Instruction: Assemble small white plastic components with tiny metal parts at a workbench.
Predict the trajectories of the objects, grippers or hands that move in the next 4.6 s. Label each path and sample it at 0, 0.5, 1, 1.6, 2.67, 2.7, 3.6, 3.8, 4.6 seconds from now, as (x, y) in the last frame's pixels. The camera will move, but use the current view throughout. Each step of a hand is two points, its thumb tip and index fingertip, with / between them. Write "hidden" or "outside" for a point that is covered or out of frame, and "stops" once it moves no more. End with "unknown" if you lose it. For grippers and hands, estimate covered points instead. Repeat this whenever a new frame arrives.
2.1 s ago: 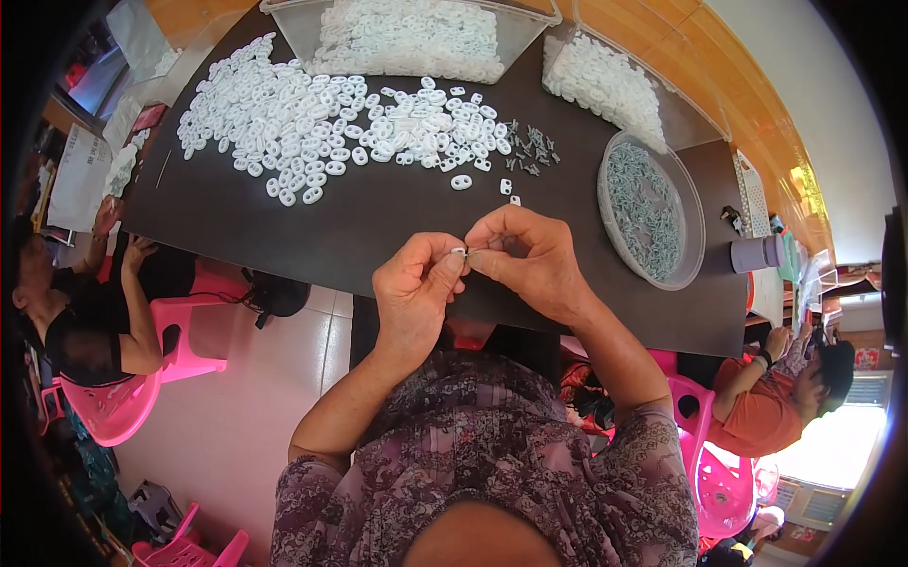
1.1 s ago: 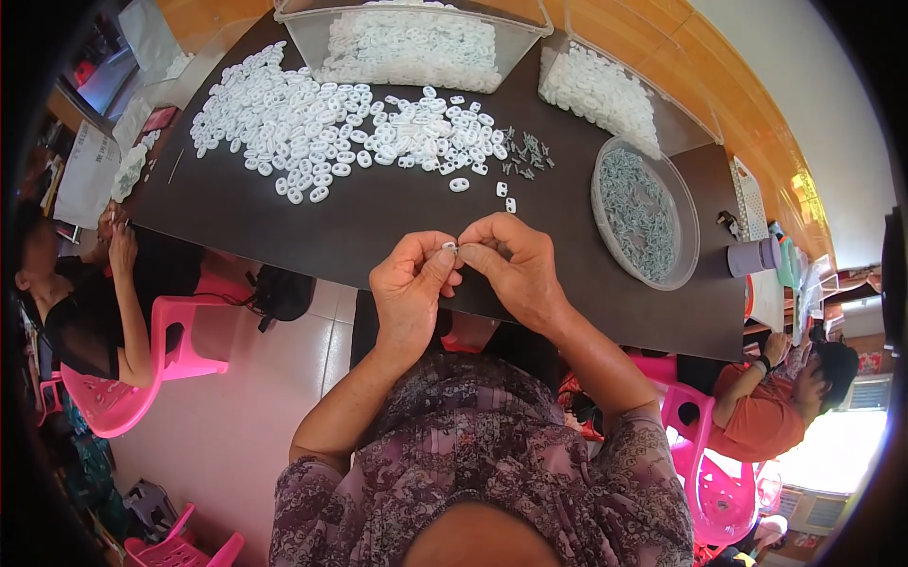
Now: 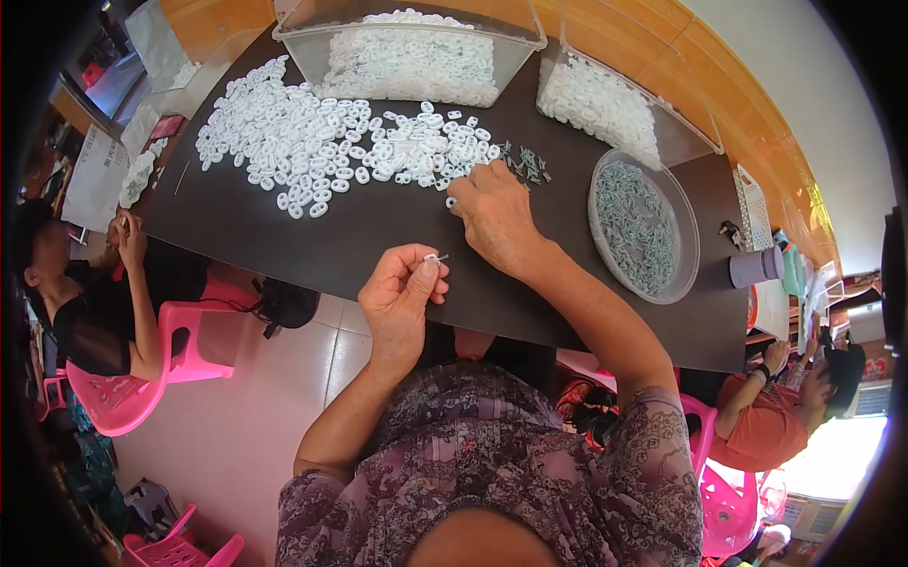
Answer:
white two-hole plastic insert: (439, 248) (444, 238) (496, 233) (491, 247) (474, 250) (473, 251) (472, 248) (480, 251) (475, 259)
tiny metal spring: (452, 248) (458, 238) (508, 234) (502, 245) (483, 248) (482, 249) hidden hidden hidden
white oval plastic shell: (451, 203) (478, 239) (532, 234) (524, 237) (493, 241) (492, 241) (482, 242) (486, 243) (476, 248)
right hand: (462, 203)/(460, 199) (483, 244)/(477, 230) (531, 240)/(524, 226) (531, 241)/(521, 225) (503, 246)/(494, 230) (503, 246)/(493, 231) (488, 266)/(488, 233) (486, 271)/(491, 234) (478, 273)/(484, 236)

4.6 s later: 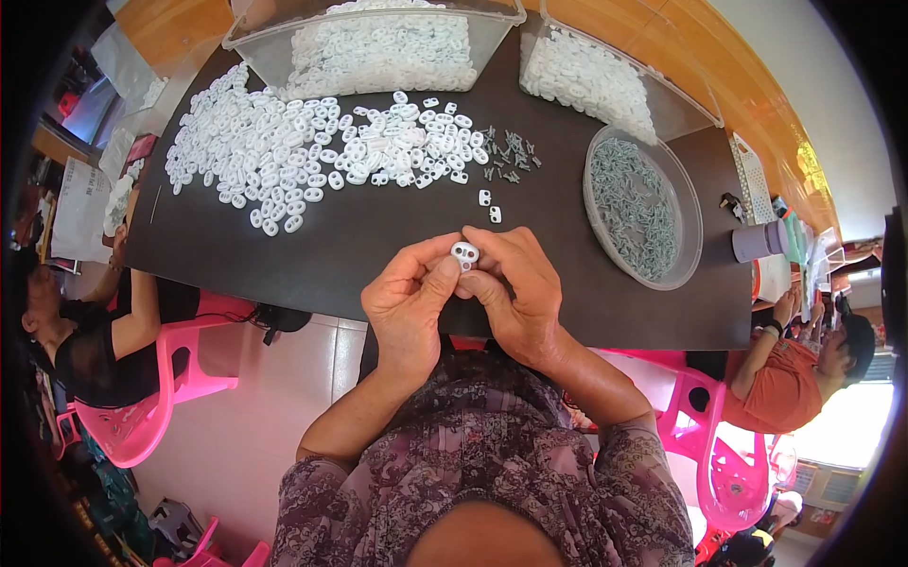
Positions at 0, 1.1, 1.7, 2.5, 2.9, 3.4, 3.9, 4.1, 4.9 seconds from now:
white two-hole plastic insert: (464, 264) (463, 277) (455, 288) (457, 293) (455, 280) hidden hidden hidden hidden
white oval plastic shell: (464, 252) (460, 266) (455, 277) (457, 287) (461, 273) hidden hidden hidden hidden
white two-hole plastic insert: (484, 197) (484, 197) (484, 197) (484, 197) (484, 197) (484, 197) (486, 215) (486, 222) (489, 252)
left hand: (452, 260)/(454, 233) (447, 273)/(449, 250) (438, 285)/(445, 263) (443, 296)/(443, 277) (437, 283)/(441, 255) (461, 214)/(470, 201) (471, 200)/(477, 192) (470, 205)/(470, 198) (486, 259)/(481, 242)
right hand: (469, 277)/(471, 238) (461, 282)/(467, 250) (454, 289)/(459, 259) (449, 289)/(459, 274) (468, 279)/(471, 260) (628, 60)/(634, 50) (625, 40)/(629, 37) (631, 46)/(633, 36) (509, 253)/(504, 253)

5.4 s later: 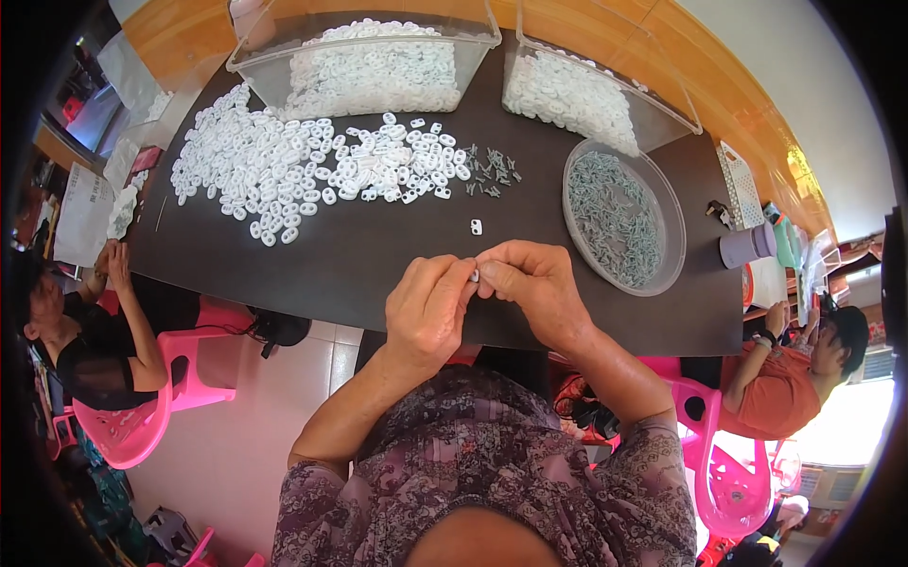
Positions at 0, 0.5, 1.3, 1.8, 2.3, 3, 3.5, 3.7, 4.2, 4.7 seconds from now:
white two-hole plastic insert: (474, 275) (437, 249) (430, 253) (430, 254) (429, 254) (429, 255) (429, 254) (426, 250) (437, 259) (436, 263)
tiny metal spring: hidden hidden hidden hidden hidden (482, 216) (469, 234) (463, 242) (447, 264) (444, 267)
left hand: (467, 278)/(470, 263) (432, 250)/(433, 244) (425, 253)/(426, 247) (425, 255)/(426, 249) (424, 255)/(425, 249) (424, 256)/(424, 250) (423, 255)/(424, 249) (420, 251)/(423, 246) (431, 258)/(437, 255) (428, 264)/(434, 252)
right hand: (487, 267)/(477, 267) (484, 227)/(478, 220) (501, 188)/(494, 180) (487, 193)/(489, 192) (486, 189)/(491, 189) (495, 211)/(490, 206) (486, 211)/(488, 210) (491, 214)/(491, 214) (461, 267)/(461, 249) (461, 271)/(460, 252)

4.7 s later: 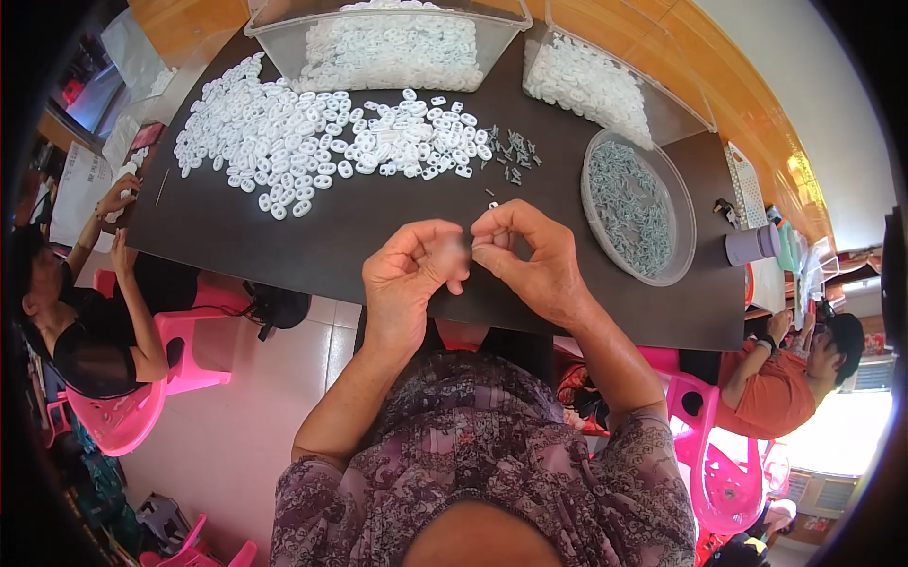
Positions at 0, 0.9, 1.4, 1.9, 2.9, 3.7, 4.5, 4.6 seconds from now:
white two-hole plastic insert: (453, 243) (450, 250) (437, 241) stops
tiny metal spring: (464, 247) (459, 253) (445, 243) stops
white oval plastic shell: (484, 152) (484, 152) (484, 152) (484, 152) (484, 152) (482, 151) (467, 232) (467, 232)
left hand: (450, 242)/(456, 231) (453, 253)/(455, 246) (435, 241)/(442, 237) (437, 246)/(444, 240) (423, 246)/(432, 237) (427, 248)/(433, 239) (432, 247)/(434, 227) (432, 248)/(435, 228)
right hand: (481, 251)/(482, 232) (466, 256)/(467, 241) (452, 245)/(453, 231) (457, 243)/(456, 240) (516, 154)/(513, 146) (488, 154)/(493, 146) (471, 232)/(466, 223) (471, 233)/(466, 224)

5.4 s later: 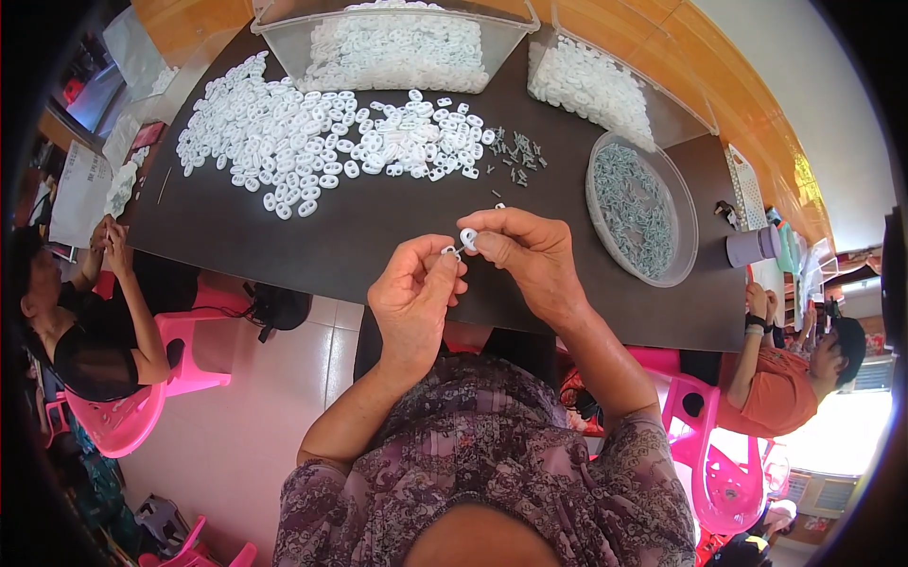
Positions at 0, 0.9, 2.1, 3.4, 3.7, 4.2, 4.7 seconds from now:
white two-hole plastic insert: (450, 252) (456, 255) (471, 261) (472, 272) (474, 281) (472, 282) hidden
white oval plastic shell: (470, 240) (464, 248) (472, 252) (471, 261) (473, 268) (474, 276) (563, 157)
left hand: (451, 256)/(451, 241) (461, 258)/(460, 232) (459, 259)/(460, 234) (454, 267)/(457, 243) (454, 277)/(459, 253) (461, 284)/(458, 264) (459, 236)/(466, 219)
right hand: (478, 239)/(466, 223) (482, 251)/(469, 240) (476, 269)/(480, 236) (467, 280)/(478, 248) (469, 281)/(481, 252) (470, 280)/(480, 265) (569, 165)/(571, 156)

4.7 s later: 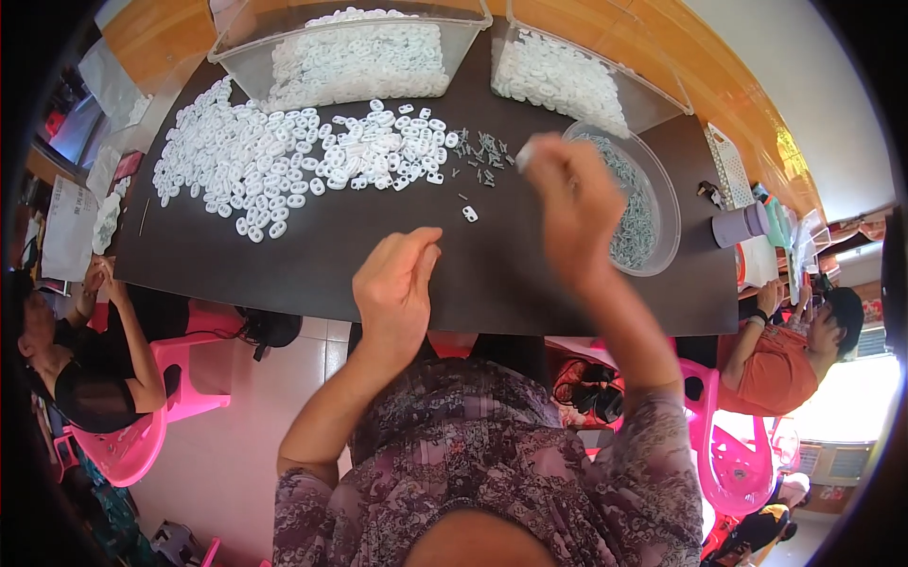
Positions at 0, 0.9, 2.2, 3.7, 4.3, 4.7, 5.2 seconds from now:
white two-hole plastic insert: (470, 214) hidden (427, 249) (427, 260) (420, 260) (422, 262) (395, 247)
tiny metal spring: (463, 197) (463, 197) (463, 197) (436, 260) (427, 259) (428, 263) (405, 245)
left hand: (428, 246)/(433, 227) (468, 233)/(476, 223) (422, 245)/(426, 243) (432, 265)/(431, 258) (425, 263)/(424, 258) (426, 263)/(423, 257) (394, 248)/(398, 239)
right hand: (535, 163)/(536, 153) (593, 54)/(591, 41) (492, 211)/(490, 201) (447, 266)/(449, 251) (438, 262)/(439, 249) (439, 256)/(440, 253) (427, 196)/(426, 182)

